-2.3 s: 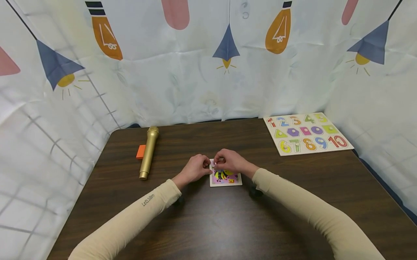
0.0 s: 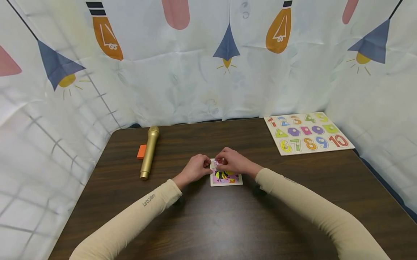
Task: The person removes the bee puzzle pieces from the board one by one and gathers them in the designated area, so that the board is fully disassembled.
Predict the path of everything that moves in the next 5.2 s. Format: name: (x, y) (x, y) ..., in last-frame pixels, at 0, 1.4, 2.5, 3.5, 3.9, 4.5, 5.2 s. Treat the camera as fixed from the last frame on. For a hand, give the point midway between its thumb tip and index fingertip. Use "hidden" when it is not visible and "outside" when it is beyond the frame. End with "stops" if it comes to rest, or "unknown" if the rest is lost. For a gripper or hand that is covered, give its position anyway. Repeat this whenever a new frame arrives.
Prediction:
pink jigsaw corner piece with red and white patch: (218, 163) (220, 164) (220, 165) (240, 141) stops
right hand: (210, 166) (211, 169) (211, 170) (232, 143) stops

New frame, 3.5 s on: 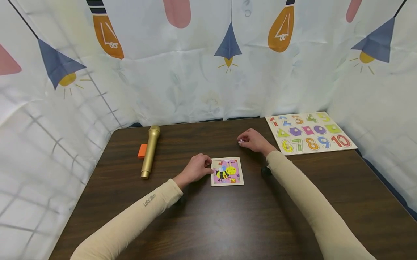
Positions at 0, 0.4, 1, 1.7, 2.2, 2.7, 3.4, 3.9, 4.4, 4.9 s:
right hand: (233, 143) (234, 144) (233, 143) (234, 143) (233, 143) (232, 140) (213, 165) stops

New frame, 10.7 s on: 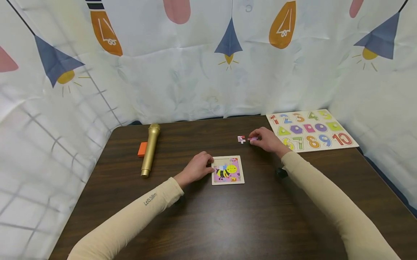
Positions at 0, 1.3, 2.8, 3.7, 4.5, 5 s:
right hand: (245, 140) (246, 138) (225, 166) stops

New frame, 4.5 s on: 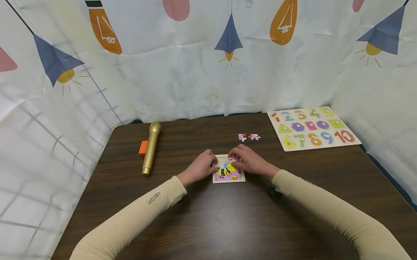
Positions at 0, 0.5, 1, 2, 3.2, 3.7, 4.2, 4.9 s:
pink jigsaw corner piece with bee antennae: (234, 159) (234, 159) (235, 160) (236, 162) (235, 163) (235, 164) (235, 162) (244, 151)
right hand: (224, 162) (224, 162) (226, 163) (225, 165) (226, 167) (225, 169) (226, 166) (236, 154)

